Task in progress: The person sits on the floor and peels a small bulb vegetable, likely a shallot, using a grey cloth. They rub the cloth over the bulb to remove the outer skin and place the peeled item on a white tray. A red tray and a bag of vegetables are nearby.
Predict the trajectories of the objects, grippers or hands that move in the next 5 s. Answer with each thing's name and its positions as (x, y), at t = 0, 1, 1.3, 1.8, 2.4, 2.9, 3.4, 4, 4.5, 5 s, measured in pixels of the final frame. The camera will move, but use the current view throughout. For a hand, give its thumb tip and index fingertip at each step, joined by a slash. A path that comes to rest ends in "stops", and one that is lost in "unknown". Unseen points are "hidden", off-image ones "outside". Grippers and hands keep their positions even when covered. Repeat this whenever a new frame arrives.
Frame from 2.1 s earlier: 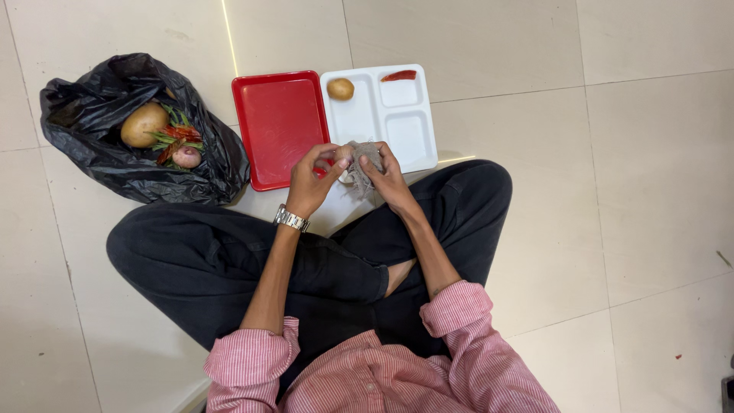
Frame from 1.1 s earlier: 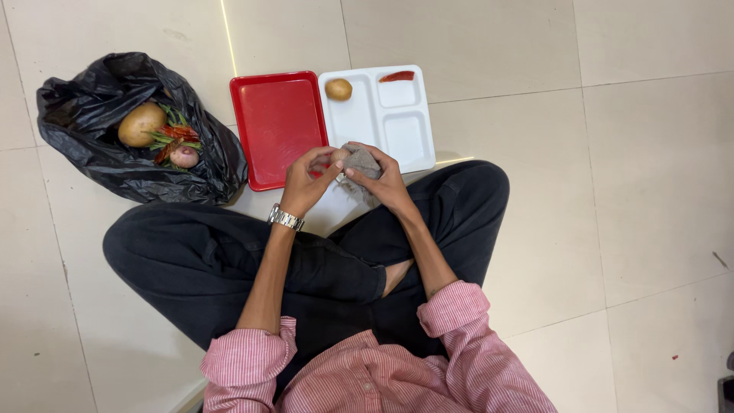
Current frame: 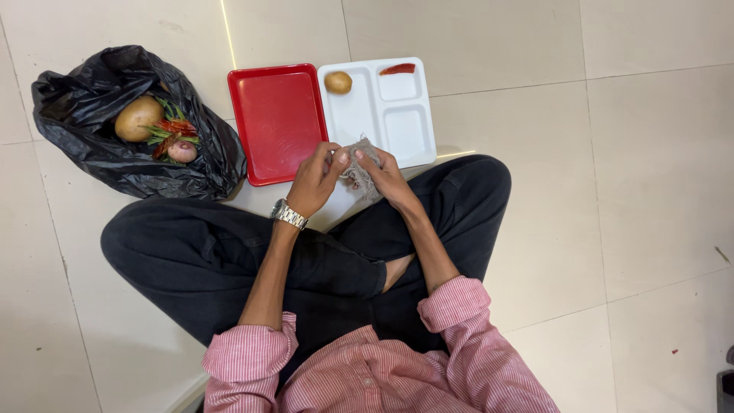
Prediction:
grey cloth: (364, 169) (367, 164) (367, 158) (369, 152) (366, 163) (350, 181) (361, 168) (359, 169) (366, 164) (350, 173)
left hand: (345, 156)/(341, 151) (340, 154)/(331, 150) (335, 150)/(329, 146) (335, 151)/(333, 144) (342, 150)/(346, 144) (337, 146)/(336, 139) (347, 157)/(330, 142) (337, 150)/(338, 143) (347, 157)/(341, 154) (332, 147)/(335, 161)
right hand: (358, 153)/(346, 157) (355, 156)/(351, 153) (358, 160)/(367, 138) (364, 151)/(364, 137) (362, 173)/(360, 146) (343, 191)/(345, 164) (357, 170)/(355, 150) (358, 162)/(354, 153) (359, 159)/(356, 151) (342, 188)/(339, 161)

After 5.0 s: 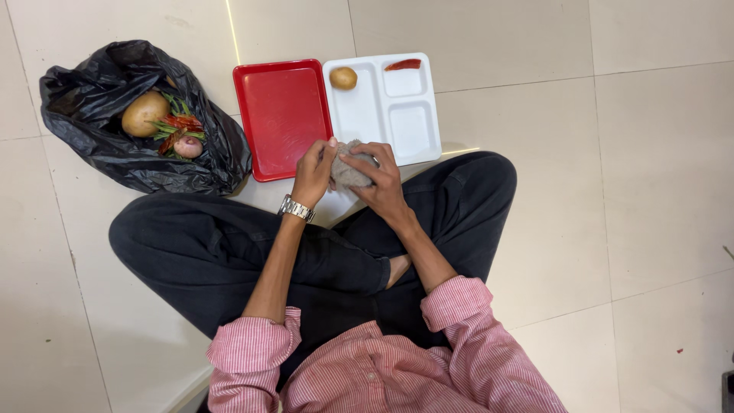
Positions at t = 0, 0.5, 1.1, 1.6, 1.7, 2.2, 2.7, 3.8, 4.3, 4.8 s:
small pinkish shallot: (337, 150) (335, 150) (342, 155) (349, 161) (349, 162) (342, 154) (342, 153) stops
grey cloth: (352, 168) (348, 174) (362, 170) (369, 161) (369, 160) (358, 169) (352, 180) (361, 166) stops
left hand: (334, 141)/(338, 155) (324, 136)/(336, 154) (336, 143)/(343, 155) (350, 153)/(349, 156) (348, 153)/(348, 156) (339, 146)/(347, 159) (328, 141)/(342, 152) (340, 141)/(335, 152) (333, 138)/(331, 157) (334, 137)/(333, 156)
right hand: (344, 182)/(341, 156) (344, 182)/(342, 159) (361, 167)/(357, 151) (362, 154)/(358, 148) (362, 160)/(358, 146) (354, 180)/(349, 153) (347, 189)/(343, 165) (368, 175)/(356, 146) (357, 184)/(350, 154) (364, 172)/(359, 147)

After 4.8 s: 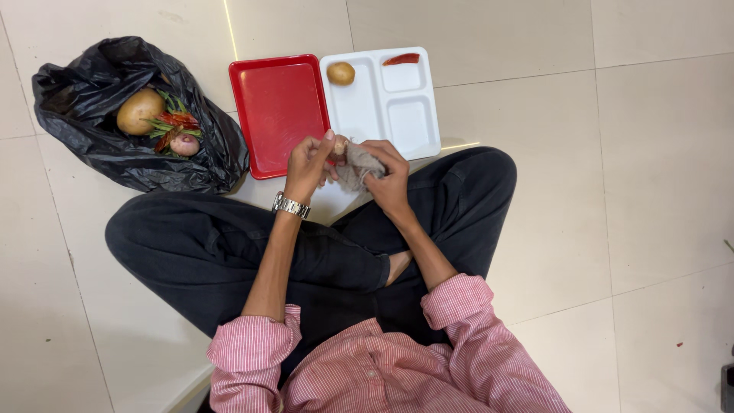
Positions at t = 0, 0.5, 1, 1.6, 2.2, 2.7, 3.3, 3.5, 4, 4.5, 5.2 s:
left hand: (331, 134)/(330, 153) (336, 139)/(337, 155) (333, 135)/(327, 153) (338, 142)/(334, 138) (350, 154)/(337, 136) (349, 157)/(344, 141) (348, 158)/(343, 133) (351, 159)/(345, 134) (343, 148)/(344, 134) (346, 151)/(339, 130) (350, 161)/(345, 145)
right hand: (362, 169)/(357, 143) (355, 155)/(354, 141) (341, 166)/(343, 157) (351, 152)/(350, 145) (349, 159)/(350, 153) (356, 150)/(349, 150) stops

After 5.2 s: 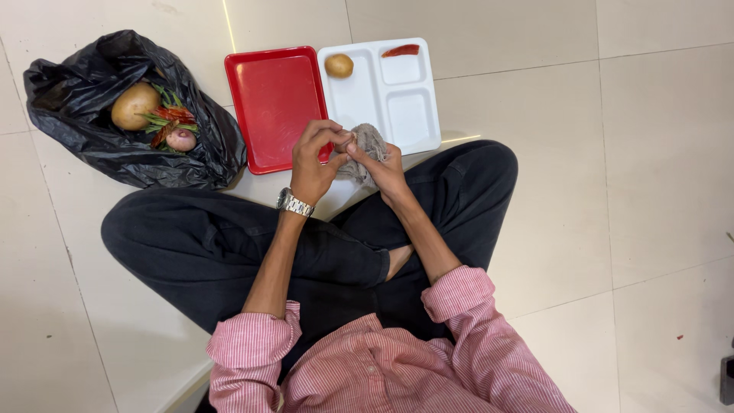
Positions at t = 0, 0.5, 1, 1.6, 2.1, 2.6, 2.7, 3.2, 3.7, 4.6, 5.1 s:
left hand: (350, 156)/(345, 139) (350, 154)/(344, 141) (347, 152)/(340, 123) (343, 142)/(334, 120) (345, 150)/(345, 127) (339, 153)/(342, 120) (342, 155)/(336, 111) (333, 137)/(335, 124) (343, 144)/(336, 120) (342, 152)/(341, 127) (338, 141)/(333, 122)

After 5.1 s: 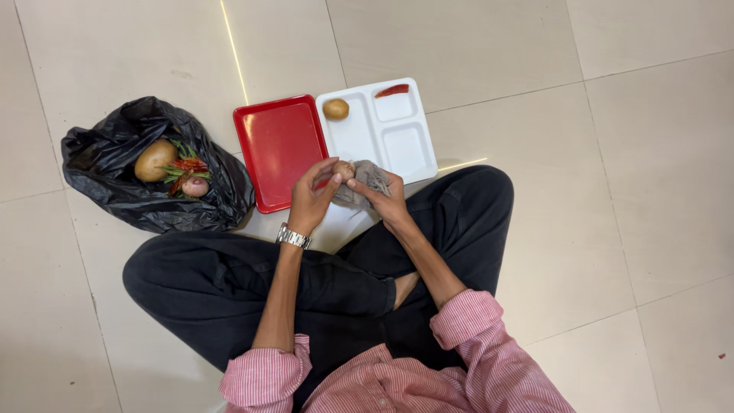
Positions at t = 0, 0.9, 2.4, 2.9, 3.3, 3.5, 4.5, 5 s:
small pinkish shallot: (343, 172) (345, 171) (363, 164) (346, 196) (342, 210) (344, 208) (342, 196) (351, 178)
grey cloth: (364, 184) (359, 186) (342, 179) (337, 179) (339, 185) (338, 185) (322, 180) (329, 179)
left hand: (341, 177)/(336, 160) (348, 179)/(341, 163) (333, 172)/(322, 170) (326, 181)/(319, 176) (338, 187)/(333, 173) (340, 186)/(330, 164) (321, 165)/(309, 164) (328, 170)/(323, 163)
right hand: (351, 183)/(351, 169) (367, 179)/(362, 157) (369, 168)/(358, 155) (349, 206)/(339, 186) (347, 224)/(334, 201) (351, 225)/(336, 202) (342, 211)/(335, 189) (342, 194)/(350, 168)

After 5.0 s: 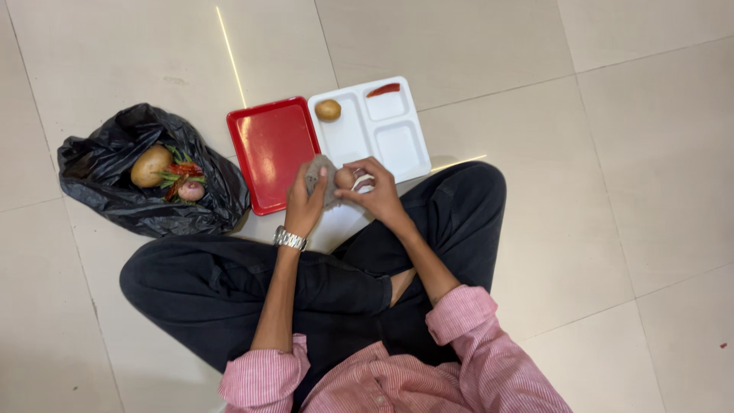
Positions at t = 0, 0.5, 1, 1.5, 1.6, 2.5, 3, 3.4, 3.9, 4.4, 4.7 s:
small pinkish shallot: (345, 178) (345, 183) (341, 183) (337, 188) (338, 188) hidden hidden (344, 191) (340, 189) (336, 190) (347, 192)
grey cloth: (323, 179) (331, 184) (327, 182) (330, 193) (330, 193) (345, 190) (337, 183) (329, 176) (333, 193) (321, 184) (337, 184)
left hand: (322, 170)/(317, 164) (330, 179)/(330, 165) (321, 172)/(324, 179) (322, 171)/(334, 177) (322, 175)/(333, 178) (352, 199)/(342, 171) (347, 186)/(338, 175) (332, 172)/(330, 175) (333, 173)/(340, 178) (329, 167)/(333, 167) (326, 168)/(340, 174)
right hand: (337, 194)/(344, 167) (339, 200)/(337, 171) (340, 197)/(338, 170) (339, 205)/(334, 174) (338, 205)/(334, 173) (355, 189)/(344, 196) (352, 186)/(338, 197) (342, 198)/(338, 184) (342, 202)/(341, 174) (332, 206)/(342, 183) (338, 196)/(346, 181)

